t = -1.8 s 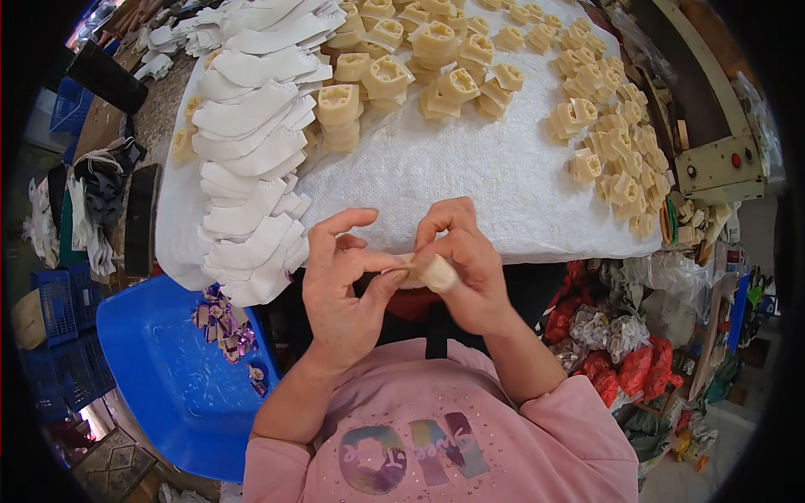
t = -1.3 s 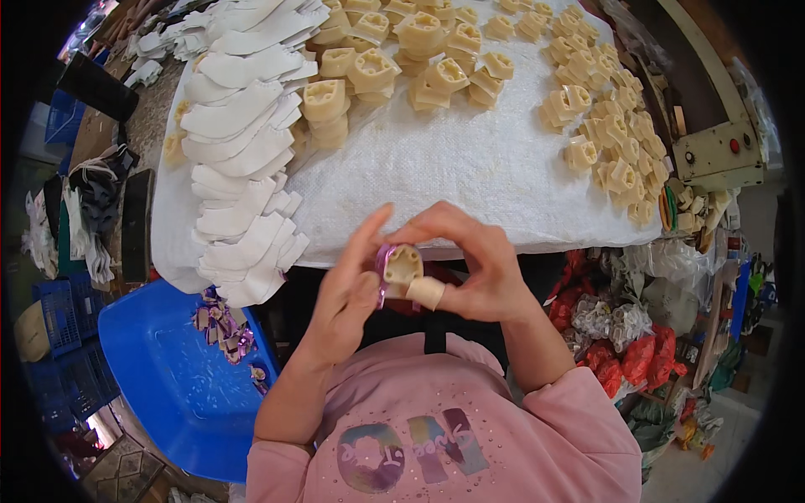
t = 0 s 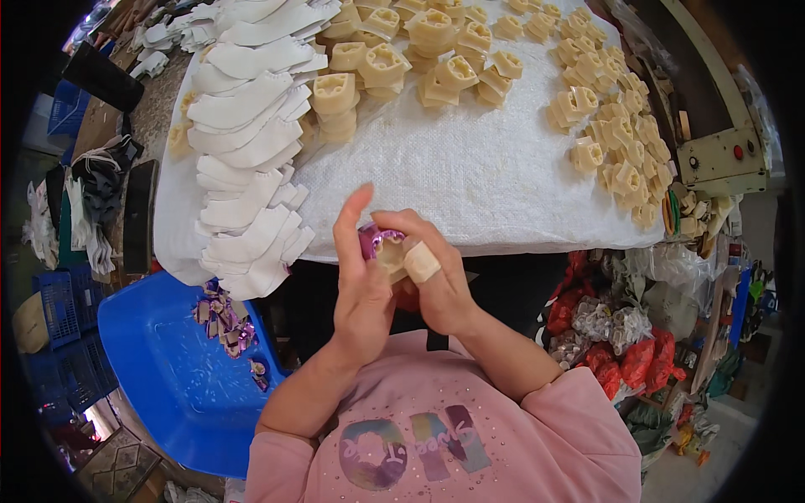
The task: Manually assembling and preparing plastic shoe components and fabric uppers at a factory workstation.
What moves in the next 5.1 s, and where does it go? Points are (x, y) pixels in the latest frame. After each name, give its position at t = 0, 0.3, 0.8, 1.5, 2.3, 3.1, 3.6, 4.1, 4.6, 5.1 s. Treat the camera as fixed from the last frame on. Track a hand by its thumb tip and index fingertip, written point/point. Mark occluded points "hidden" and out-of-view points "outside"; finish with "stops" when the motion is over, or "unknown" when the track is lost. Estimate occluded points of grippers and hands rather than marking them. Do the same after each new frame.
shoe heel with purple foil cover: (385, 250) (378, 248) (394, 261) (400, 263) (404, 249) (279, 294) (232, 311) stops
left hand: (373, 258)/(355, 196) (391, 281)/(340, 195) (401, 273)/(382, 227) (425, 257)/(388, 240) (404, 251)/(365, 238) (249, 303)/(230, 292) (317, 279)/(310, 259) stops
right hand: (405, 252)/(375, 219) (395, 243)/(393, 213) (407, 222)/(399, 235) (412, 234)/(394, 232) (397, 235)/(385, 221) (317, 210)/(307, 197) (290, 230)/(262, 210) (286, 227)/(254, 207) (279, 231)/(262, 229) (240, 245)/(228, 218)

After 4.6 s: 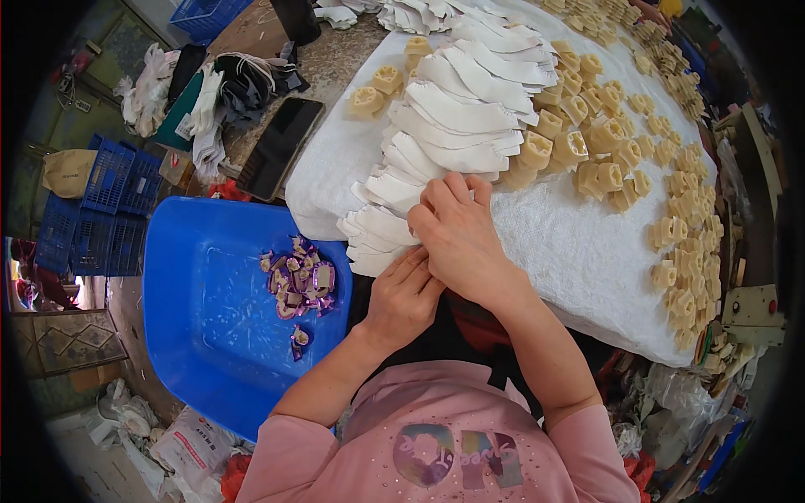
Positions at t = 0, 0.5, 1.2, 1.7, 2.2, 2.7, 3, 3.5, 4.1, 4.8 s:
white-backed purple foil strip: (413, 234) (417, 232) (492, 253) (494, 236) (492, 213) (544, 224) (548, 232) (540, 216) (513, 249) (518, 268)
beige plastic shoe heel: (640, 184) (640, 184) (640, 184) (620, 173) (612, 211) (582, 200) (584, 204) (596, 244) (595, 293) (561, 306)
beige plastic shoe heel: (628, 194) (628, 194) (628, 194) (613, 182) (607, 225) (592, 218) (583, 214) (581, 225) stops
beige plastic shoe heel: (619, 202) (619, 202) (619, 202) (609, 217) (596, 234) (583, 226) (574, 221) (574, 239) stops
left hand: (435, 281)/(445, 265) (436, 284)/(447, 265) (484, 242)/(497, 228) (494, 236)/(501, 211) (474, 211)/(497, 200) (543, 227)/(545, 192) (546, 232)/(548, 198) (537, 218)/(544, 194) (506, 240)/(517, 227) (522, 286)/(548, 268)
right hand: (436, 233)/(423, 223) (425, 230)/(428, 202) (575, 241)/(589, 221) (600, 207)/(623, 172) (588, 232)/(625, 211) (558, 226)/(568, 205) (578, 218)/(591, 202) (594, 249)/(603, 233) (585, 298)/(609, 280) (553, 306)/(587, 299)

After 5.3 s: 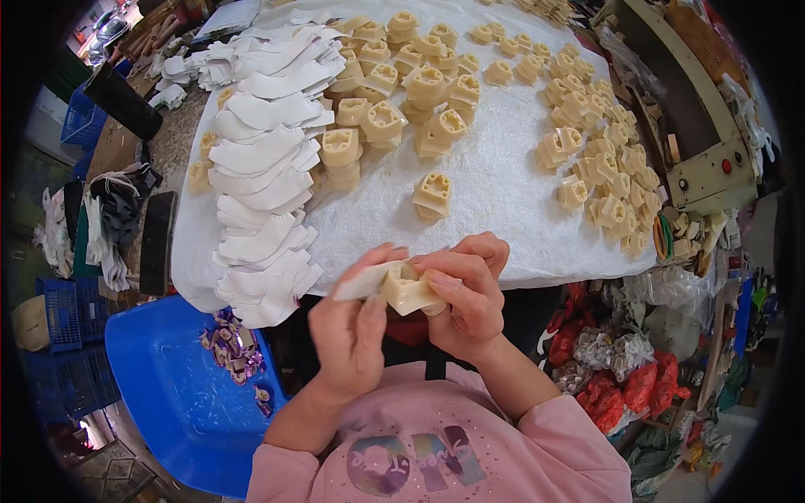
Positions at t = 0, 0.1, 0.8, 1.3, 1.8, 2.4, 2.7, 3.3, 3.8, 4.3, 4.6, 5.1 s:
white-backed purple foil strip: (365, 282) (362, 278) (392, 285) (386, 265) (380, 245) (420, 288) (414, 289) (401, 306) (393, 289) (430, 294) (407, 293) (400, 290)
beige plastic shoe heel: (406, 290) (403, 289) (406, 279) (405, 294) (361, 268) (407, 299) (409, 290) (401, 300) (407, 282) (420, 293) (424, 282) (406, 310)
left hand: (369, 291)/(382, 259) (359, 288)/(368, 267) (390, 293)/(388, 276) (411, 291)/(397, 291) (360, 288)/(361, 285) (396, 314)/(395, 310) (399, 309)/(400, 304) (394, 305)/(387, 312) (408, 288)/(401, 275) (412, 300)/(407, 293) (407, 325)/(401, 285) (390, 303)/(389, 244)
right hand: (419, 285)/(430, 279) (419, 294)/(424, 287) (415, 292)/(414, 283) (417, 315)/(414, 305) (408, 316)/(409, 287) (447, 291)/(422, 285) (429, 292)/(410, 285) (405, 296)/(397, 268) (416, 283)/(413, 269) (443, 285)/(439, 279) (425, 300)/(431, 241) (413, 300)/(400, 273)

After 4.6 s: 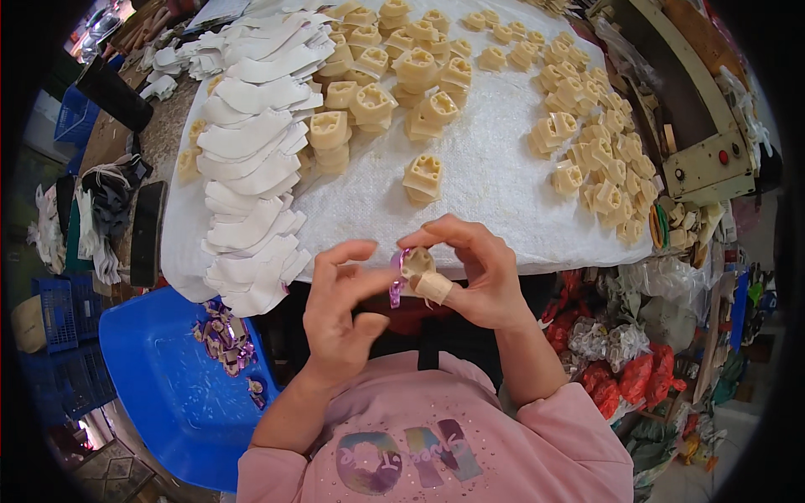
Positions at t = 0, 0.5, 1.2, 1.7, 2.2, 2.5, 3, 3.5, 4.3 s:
white-backed purple foil strip: (398, 277) (390, 273) (366, 270) (362, 270) (372, 269) (381, 280) (376, 274) (338, 275) hidden
beige plastic shoe heel: (415, 265) (396, 294) (383, 286) (378, 276) (382, 284) (387, 294) (383, 291) (348, 289) hidden
left hand: (398, 309)/(391, 268) (379, 287)/(380, 228) (364, 278)/(363, 235) (370, 278)/(351, 224) (385, 300)/(371, 256) (392, 307)/(385, 268) (409, 291)/(370, 279) (370, 290)/(328, 277) (256, 322)/(231, 298)
right hand: (416, 284)/(422, 223) (403, 283)/(391, 256) (398, 293)/(371, 266) (401, 268)/(389, 235) (403, 257)/(387, 258) (391, 277)/(396, 276) (398, 269)/(386, 264) (357, 281)/(348, 260) (278, 303)/(255, 292)

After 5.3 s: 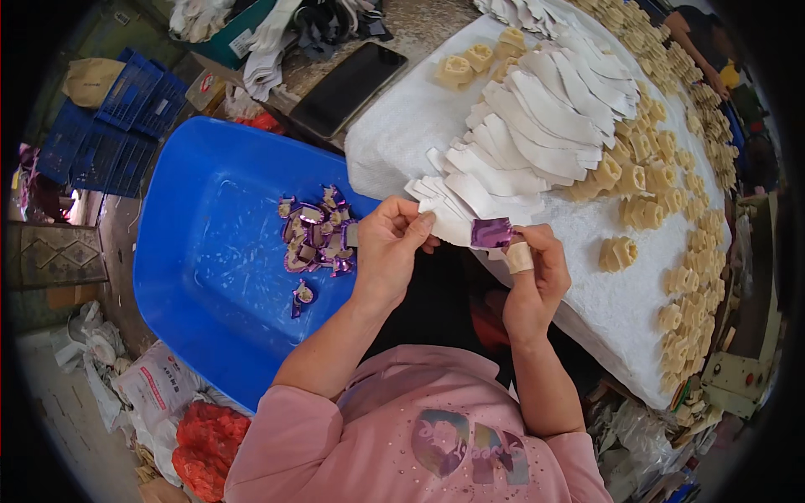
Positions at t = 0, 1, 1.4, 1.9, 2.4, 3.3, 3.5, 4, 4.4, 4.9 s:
beige plastic shoe heel: (620, 253) (620, 253) (620, 253) (620, 253) (618, 249) (608, 309) (598, 310) (590, 297) (579, 295) (583, 302)
white-backed purple foil strip: (488, 233) (554, 276) (623, 283) (616, 286) (610, 289) (569, 265) (573, 273) (570, 285) (563, 286) (570, 299)
white-backed purple foil strip: (445, 219) (516, 226) (476, 209) (487, 207) stops
left hand: (431, 215)/(427, 217) (506, 218)/(508, 182) (451, 198)/(475, 180) (559, 299)/(589, 263) (600, 286)/(605, 280) (578, 278)/(589, 275) (581, 286)/(590, 280) (577, 290)/(583, 281) (561, 287)/(562, 279) (564, 299)/(580, 283)
right hand: (510, 248)/(511, 235) (560, 300)/(571, 284) (641, 304)/(649, 291) (573, 307)/(597, 289) (610, 268)/(626, 247) (595, 310)/(630, 306) (592, 311)/(628, 310) (580, 306)/(606, 301) (578, 318)/(585, 311) (573, 312)/(589, 304)

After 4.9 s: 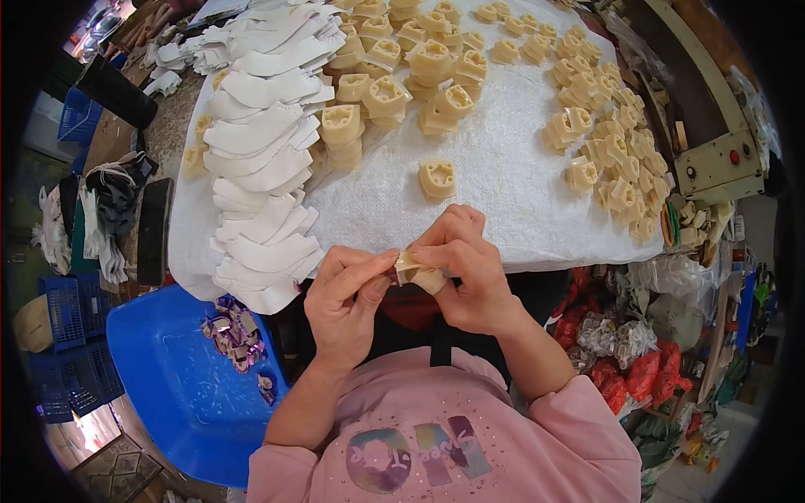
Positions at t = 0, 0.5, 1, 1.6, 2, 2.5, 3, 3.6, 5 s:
beige plastic shoe heel: (409, 265) (409, 285) (380, 266) (416, 274) (421, 300) (410, 280) (417, 278) (430, 268) (407, 290)
white-backed purple foil strip: (392, 273) (401, 255) (410, 236) (427, 272) (411, 304) (395, 277) (401, 278) (411, 284) (392, 274)
left hand: (387, 278)/(388, 253) (412, 283)/(403, 284) (375, 285)/(373, 284) (408, 292)/(410, 285) (410, 301)/(399, 306) (403, 284)/(390, 271) (414, 282)/(405, 277) (406, 306)/(408, 272) (388, 276)/(384, 238)
right hand: (420, 275)/(414, 264) (420, 300)/(409, 287) (420, 293)/(425, 270) (437, 281)/(415, 260) (430, 288)/(416, 268) (428, 262)/(413, 236) (425, 278)/(427, 266) (433, 284)/(431, 223) (410, 291)/(387, 258)

